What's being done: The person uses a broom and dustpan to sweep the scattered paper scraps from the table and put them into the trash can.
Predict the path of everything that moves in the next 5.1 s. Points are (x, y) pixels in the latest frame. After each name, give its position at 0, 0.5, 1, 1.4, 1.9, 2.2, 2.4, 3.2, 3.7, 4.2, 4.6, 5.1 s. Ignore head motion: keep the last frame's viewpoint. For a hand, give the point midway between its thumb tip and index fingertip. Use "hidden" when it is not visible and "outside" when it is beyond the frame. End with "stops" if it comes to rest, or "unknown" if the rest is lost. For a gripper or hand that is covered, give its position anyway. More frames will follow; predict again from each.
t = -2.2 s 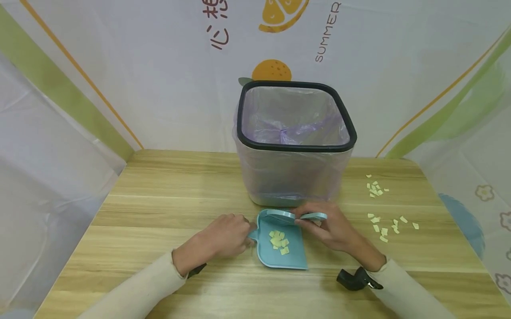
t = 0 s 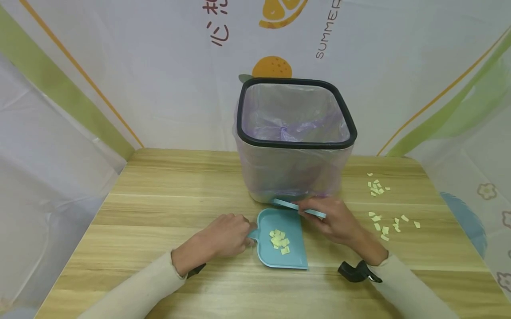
light blue hand brush: (293, 206) (291, 207) (302, 206) (300, 215) (304, 218) (319, 221) (319, 226) (318, 222) (323, 228) (311, 229) (299, 224) (297, 225)
right hand: (294, 214) (297, 214) (307, 212) (304, 220) (305, 218) (318, 217) (316, 219) (322, 212) (323, 220) (309, 217) (298, 214) (296, 212)

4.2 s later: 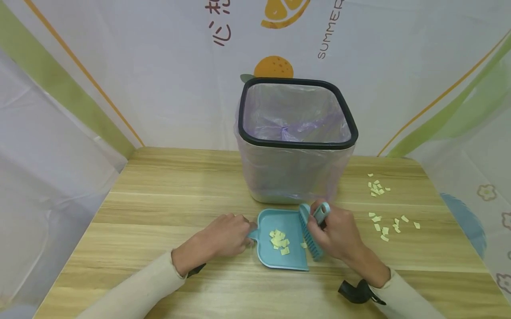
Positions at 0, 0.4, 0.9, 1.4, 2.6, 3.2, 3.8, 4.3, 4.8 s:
light blue dustpan: (281, 239) (281, 240) (280, 240) (281, 240) (282, 237) (291, 246) (297, 246) (296, 239) (302, 229)
light blue hand brush: (311, 229) (300, 224) (297, 225) (321, 229) (337, 233) (335, 233) (336, 234) (336, 233) (345, 225)
bunch of yellow paper scraps: (279, 240) (279, 240) (279, 241) (278, 242) (281, 241) (289, 248) (295, 250) (295, 244) (300, 231)
left hand: (247, 240) (246, 241) (247, 241) (247, 240) (250, 237) (253, 245) (256, 246) (257, 239) (258, 226)
right hand: (310, 217) (298, 213) (297, 211) (323, 217) (340, 220) stops

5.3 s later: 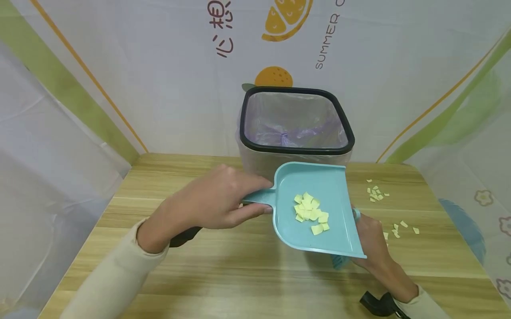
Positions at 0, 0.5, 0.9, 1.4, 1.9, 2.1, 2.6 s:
light blue dustpan: (314, 207) (312, 165) (307, 135) (291, 107) (285, 106) (287, 103) (292, 98)
light blue hand brush: (356, 215) (334, 238) stops
bunch of yellow paper scraps: (311, 212) (310, 170) (305, 142) (291, 115) (281, 131) (279, 128) hidden
left hand: (265, 206) (265, 165) (262, 137) (250, 114) (249, 106) (251, 101) (258, 86)

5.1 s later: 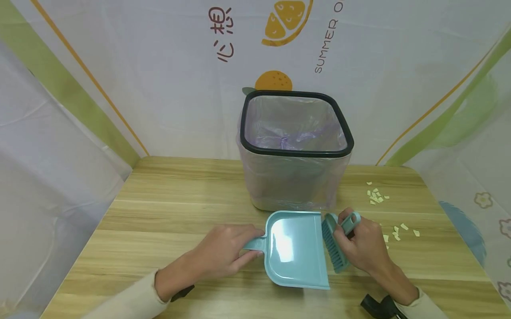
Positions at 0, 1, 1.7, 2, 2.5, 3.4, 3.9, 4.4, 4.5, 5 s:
light blue dustpan: (295, 249) (289, 250) (288, 249) (288, 249) (289, 249) (287, 245) stops
light blue hand brush: (335, 239) (333, 240) (340, 236) (362, 224) (411, 216) (404, 221) (374, 223) (351, 227) (350, 224) (377, 239)
bunch of yellow paper scraps: (396, 233) (396, 233) (396, 233) (396, 233) (396, 233) (383, 232) (365, 235) (346, 241) stops
right hand: (337, 227) (336, 227) (343, 222) (367, 211) (416, 204) (407, 213) (372, 213) (348, 223) (350, 222) (378, 225)

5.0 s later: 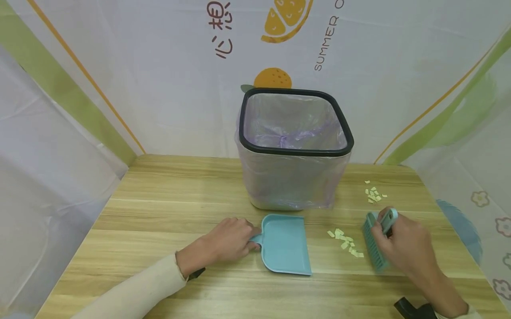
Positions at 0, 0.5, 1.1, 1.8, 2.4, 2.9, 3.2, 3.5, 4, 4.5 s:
light blue hand brush: (376, 238) (360, 233) (337, 231) (344, 237) (342, 225) (340, 231) (331, 231) (325, 232) (316, 231) (321, 234)
bunch of yellow paper scraps: (345, 241) (343, 241) (326, 241) (325, 241) (321, 238) (321, 238) (321, 238) (316, 239) (305, 241) (305, 241)
right hand: (376, 224) (359, 218) (335, 218) (344, 224) (344, 213) (337, 222) (327, 224) (322, 224) (315, 224) (318, 224)

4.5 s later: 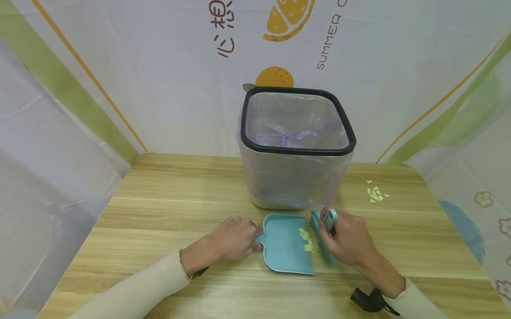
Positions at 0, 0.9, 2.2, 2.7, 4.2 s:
light blue dustpan: (287, 244) (286, 243) (286, 243) (288, 244) (297, 239)
light blue hand brush: (323, 234) (312, 230) (328, 239) (331, 238) (336, 238)
bunch of yellow paper scraps: (307, 240) (293, 241) (289, 241) (292, 243) (302, 236)
left hand: (252, 245) (252, 245) (255, 243) (258, 241) (256, 233)
right hand: (319, 224) (308, 219) (330, 229) (334, 225) (332, 223)

